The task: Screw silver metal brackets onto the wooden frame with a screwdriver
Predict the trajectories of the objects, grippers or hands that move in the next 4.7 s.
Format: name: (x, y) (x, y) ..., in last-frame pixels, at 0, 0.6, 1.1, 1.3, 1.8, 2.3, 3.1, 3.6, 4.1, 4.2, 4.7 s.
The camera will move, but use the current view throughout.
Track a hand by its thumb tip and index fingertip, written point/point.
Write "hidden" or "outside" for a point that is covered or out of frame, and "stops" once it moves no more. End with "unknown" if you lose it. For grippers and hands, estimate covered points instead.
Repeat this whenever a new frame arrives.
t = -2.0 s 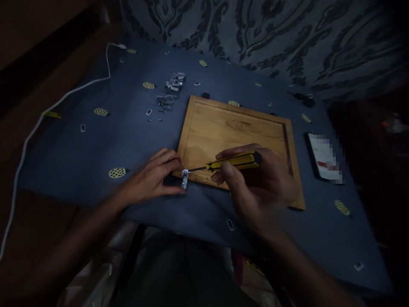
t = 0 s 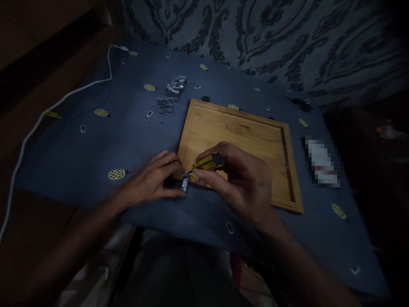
yellow and black screwdriver: (206, 164) (222, 168) (217, 169) (217, 169) (218, 168) (208, 174) (210, 167) (210, 175) (233, 170) (228, 167) (219, 166)
right hand: (191, 167)/(199, 166) (209, 168)/(215, 171) (203, 171)/(207, 171) (205, 170)/(208, 169) (206, 170)/(211, 170) (192, 178)/(191, 172) (194, 170)/(199, 168) (191, 180)/(192, 174) (216, 170)/(219, 164) (215, 168)/(216, 165) (205, 166)/(209, 167)

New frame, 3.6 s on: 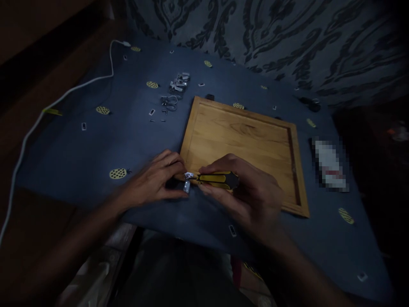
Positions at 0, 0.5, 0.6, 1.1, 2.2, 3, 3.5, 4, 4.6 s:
yellow and black screwdriver: (215, 178) (240, 174) (234, 170) (224, 168) (227, 178) (217, 168) (216, 169) (231, 175) (223, 176)
right hand: (194, 183)/(196, 177) (221, 173)/(225, 167) (220, 170)/(222, 167) (209, 168)/(213, 169) (209, 174)/(219, 177) (203, 170)/(200, 160) (193, 171)/(209, 174) (216, 172)/(221, 171) (207, 175)/(211, 172)

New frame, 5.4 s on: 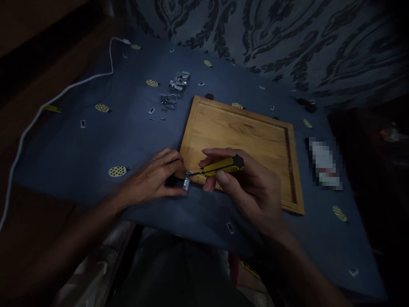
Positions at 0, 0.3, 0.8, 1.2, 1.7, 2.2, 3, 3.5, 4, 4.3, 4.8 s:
yellow and black screwdriver: (217, 168) (214, 170) (227, 174) (225, 168) (220, 166) (213, 165) (231, 174) (223, 172) (223, 171) (219, 166) (217, 165)
right hand: (208, 171)/(200, 157) (200, 171)/(202, 171) (209, 169)/(216, 168) (212, 164)/(217, 167) (206, 164)/(213, 167) (200, 167)/(199, 169) (216, 169)/(221, 173) (205, 170)/(211, 172) (209, 167)/(213, 170) (200, 164)/(207, 164) (199, 165)/(206, 168)

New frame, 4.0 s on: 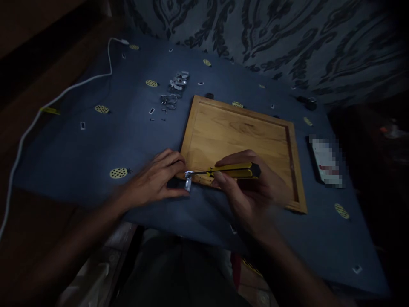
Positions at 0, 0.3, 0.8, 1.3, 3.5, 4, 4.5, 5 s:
yellow and black screwdriver: (226, 171) (222, 166) (220, 165) (242, 168) (209, 150) (236, 153) (243, 167) (234, 167)
left hand: (191, 194)/(190, 174) (191, 194)/(190, 175) (191, 194)/(190, 173) (192, 194)/(189, 175) (176, 183)/(176, 165) (188, 193)/(188, 172) stops
right hand: (211, 167)/(216, 170) (202, 165)/(210, 165) (202, 165)/(209, 169) (219, 166)/(225, 163) (233, 130)/(220, 125) (251, 143)/(239, 147) (237, 164)/(237, 161) (226, 164)/(228, 161)

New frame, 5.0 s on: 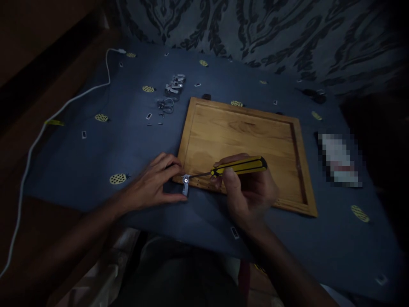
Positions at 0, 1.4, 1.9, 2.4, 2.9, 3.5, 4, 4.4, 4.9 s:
yellow and black screwdriver: (228, 171) (235, 171) (220, 171) (213, 170) (209, 170) (211, 169) (219, 170) (214, 169) (210, 170)
right hand: (220, 168)/(222, 165) (214, 166)/(221, 166) (203, 170)/(210, 175) (197, 171)/(203, 176) (198, 174)/(200, 176) (193, 168)/(211, 177) (200, 167)/(215, 178) (197, 169)/(210, 177) (194, 174)/(193, 166)

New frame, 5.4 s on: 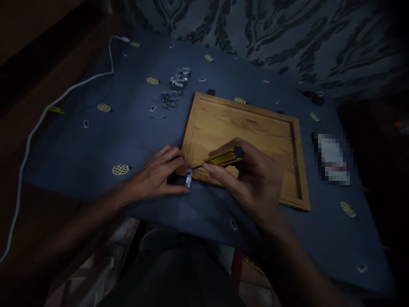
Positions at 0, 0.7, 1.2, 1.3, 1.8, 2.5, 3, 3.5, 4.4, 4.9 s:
yellow and black screwdriver: (218, 159) (230, 161) (221, 162) (221, 163) (218, 166) (232, 166) (230, 172) (224, 170) (218, 166) (219, 168)
right hand: (200, 163)/(214, 168) (212, 161)/(221, 166) (205, 162)/(214, 167) (205, 162)/(213, 167) (200, 165)/(211, 167) (208, 160)/(222, 168) (208, 167)/(222, 176) (203, 166)/(217, 175) (197, 167)/(204, 170) (199, 167)/(207, 169)

